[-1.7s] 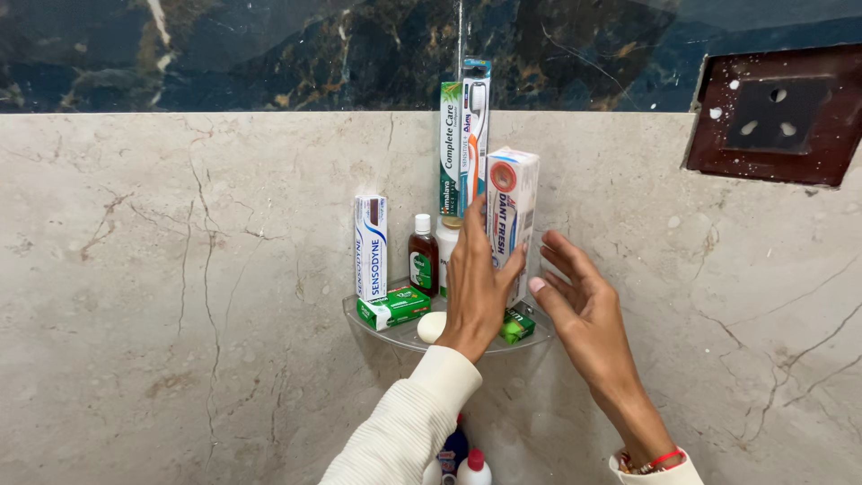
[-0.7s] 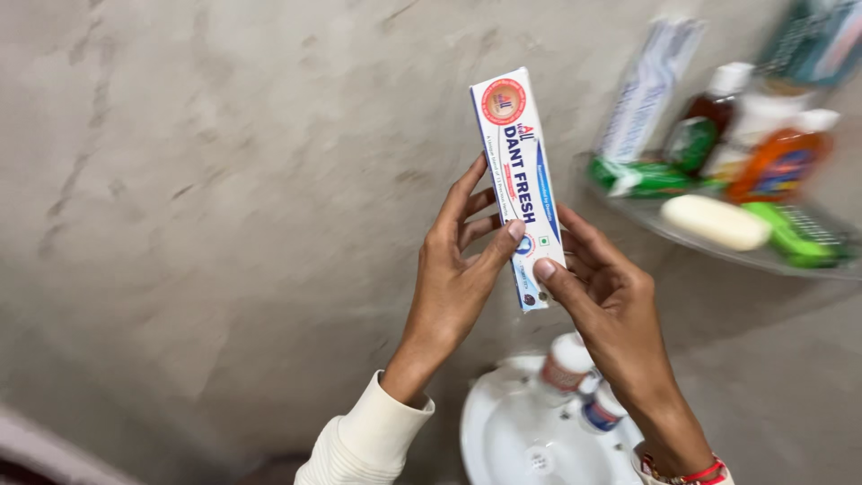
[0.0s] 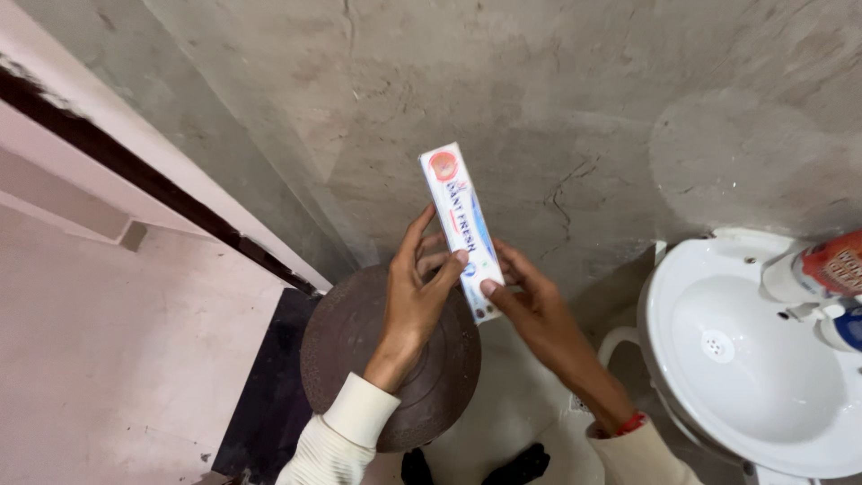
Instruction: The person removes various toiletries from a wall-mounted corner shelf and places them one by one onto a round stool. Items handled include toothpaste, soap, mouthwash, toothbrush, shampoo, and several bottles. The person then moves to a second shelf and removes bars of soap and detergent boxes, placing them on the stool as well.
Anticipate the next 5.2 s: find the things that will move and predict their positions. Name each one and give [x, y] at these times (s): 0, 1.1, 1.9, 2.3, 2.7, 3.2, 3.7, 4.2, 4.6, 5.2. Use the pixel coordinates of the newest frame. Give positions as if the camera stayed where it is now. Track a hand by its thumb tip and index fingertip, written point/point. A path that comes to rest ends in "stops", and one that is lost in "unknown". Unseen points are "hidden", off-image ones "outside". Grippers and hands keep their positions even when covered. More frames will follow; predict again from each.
Dant Fresh toothpaste box: [463, 232] [426, 341] [443, 335] stops
left hand: [464, 258]/[432, 207] [422, 352]/[418, 330] [418, 251]/[434, 243] [510, 75]/[579, 49] unknown
right hand: [485, 286]/[483, 243] [430, 364]/[435, 347] [509, 260]/[497, 245] outside/[778, 71] unknown

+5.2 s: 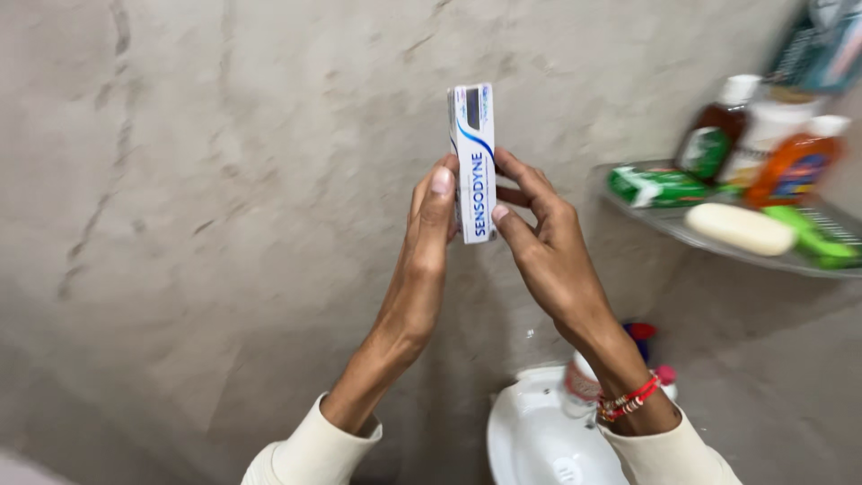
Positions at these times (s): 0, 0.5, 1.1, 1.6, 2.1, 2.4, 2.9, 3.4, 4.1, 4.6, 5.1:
Sensodyne toothpaste box: [473, 163] [326, 383] outside outside outside stops
cream oval soap bar: [739, 229] [739, 229] [739, 229] [739, 229] [739, 229] [739, 229] [739, 229] [739, 229] [739, 229] [739, 229] [750, 196]
left hand: [432, 184]/[452, 154] [296, 396]/[317, 378] outside outside outside [292, 407]/[328, 394] [310, 240]/[399, 211] [647, 143]/[676, 126] [826, 96]/[793, 84] [771, 158]/[728, 149] [754, 170]/[715, 154]
right hand: [492, 210]/[494, 147] [345, 407]/[338, 369] outside outside outside [365, 391]/[372, 371] [481, 257]/[499, 188] [858, 246]/outside outside [769, 215]/[790, 166] [747, 219]/[771, 164]

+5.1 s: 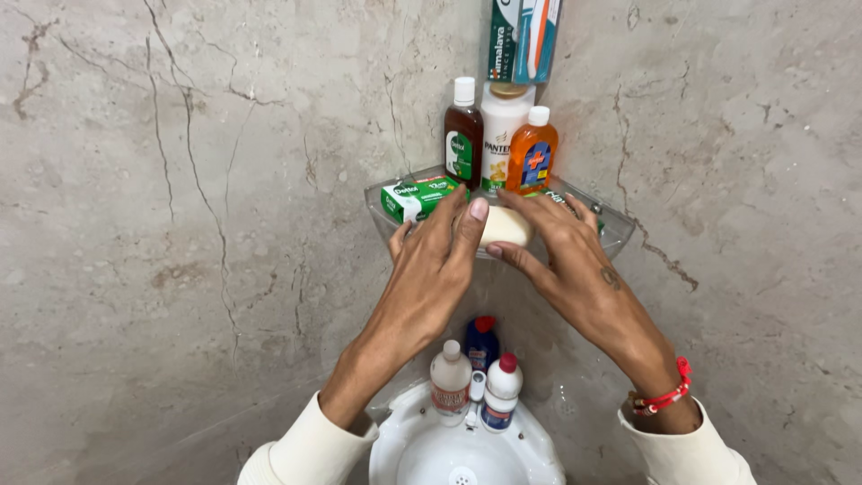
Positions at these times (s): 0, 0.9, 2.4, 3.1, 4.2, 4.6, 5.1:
cream oval soap bar: [498, 226] [325, 335] outside outside hidden hidden hidden
left hand: [473, 213]/[459, 192] [283, 352]/[271, 307] outside outside outside [160, 320]/[307, 228] [551, 119]/[559, 119]
right hand: [495, 252]/[503, 196] [309, 377]/[322, 305] outside outside outside/[118, 364] [487, 324]/[483, 185] [617, 171]/[627, 115]

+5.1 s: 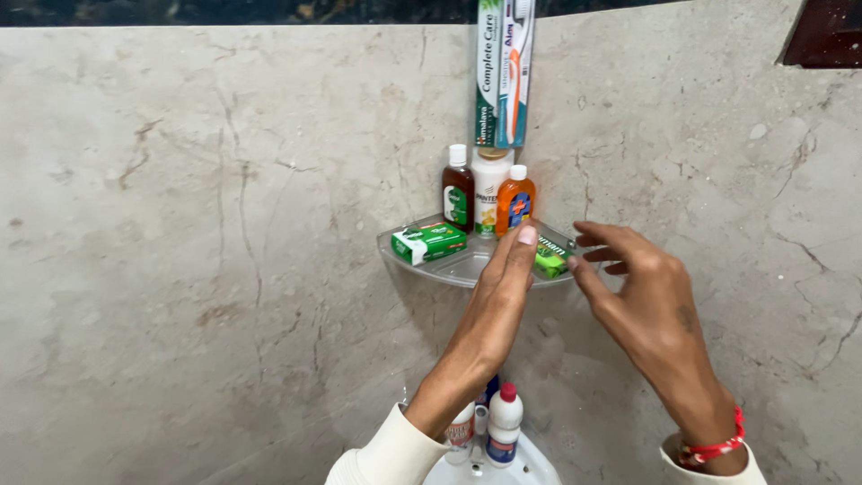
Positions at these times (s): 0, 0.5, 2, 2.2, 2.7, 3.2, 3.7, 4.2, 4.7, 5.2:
green Hamam soap pack: [550, 255] [542, 254] [410, 309] [313, 376] outside outside outside outside hidden hidden
left hand: [523, 234]/[533, 221] [518, 235]/[530, 228] [383, 326]/[384, 295] [279, 405]/[286, 356] outside outside outside outside outside outside
right hand: [575, 260]/[579, 221] [532, 271]/[543, 229] [399, 337]/[412, 275] [306, 415]/[318, 334] outside outside outside outside outside outside

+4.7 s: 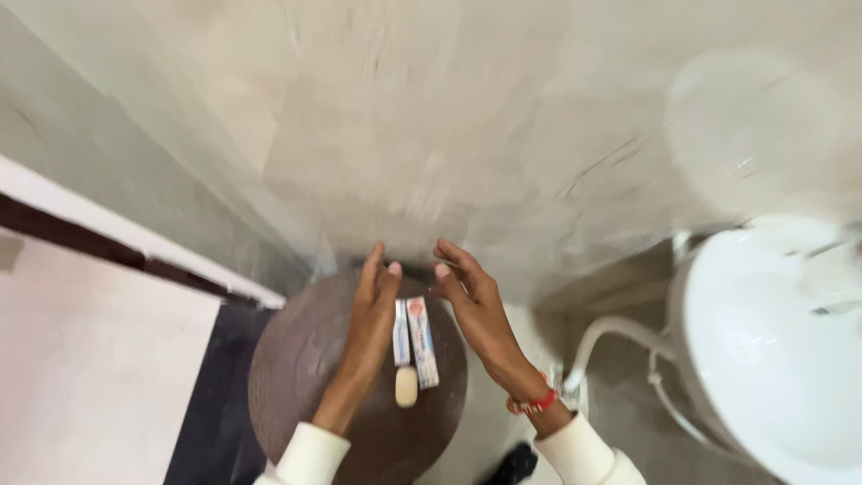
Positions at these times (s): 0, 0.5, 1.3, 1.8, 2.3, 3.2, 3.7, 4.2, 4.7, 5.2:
green Dettol soap box: hidden hidden hidden hidden hidden hidden hidden outside [567, 145] [408, 319]

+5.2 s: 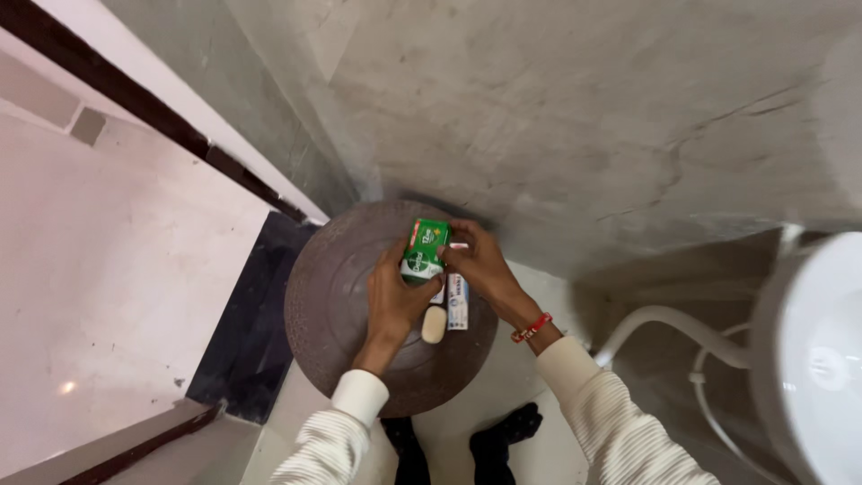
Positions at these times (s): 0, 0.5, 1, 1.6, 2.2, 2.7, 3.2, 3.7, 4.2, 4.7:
green Dettol soap box: [426, 251] [411, 299] [419, 298] hidden hidden hidden hidden hidden hidden hidden
left hand: [440, 276]/[412, 233] [422, 311]/[404, 283] [426, 312]/[415, 276] [465, 274]/[440, 229] unknown
right hand: [440, 250]/[447, 227] [425, 304]/[421, 286] [436, 303]/[442, 281] [515, 267]/[518, 229] unknown

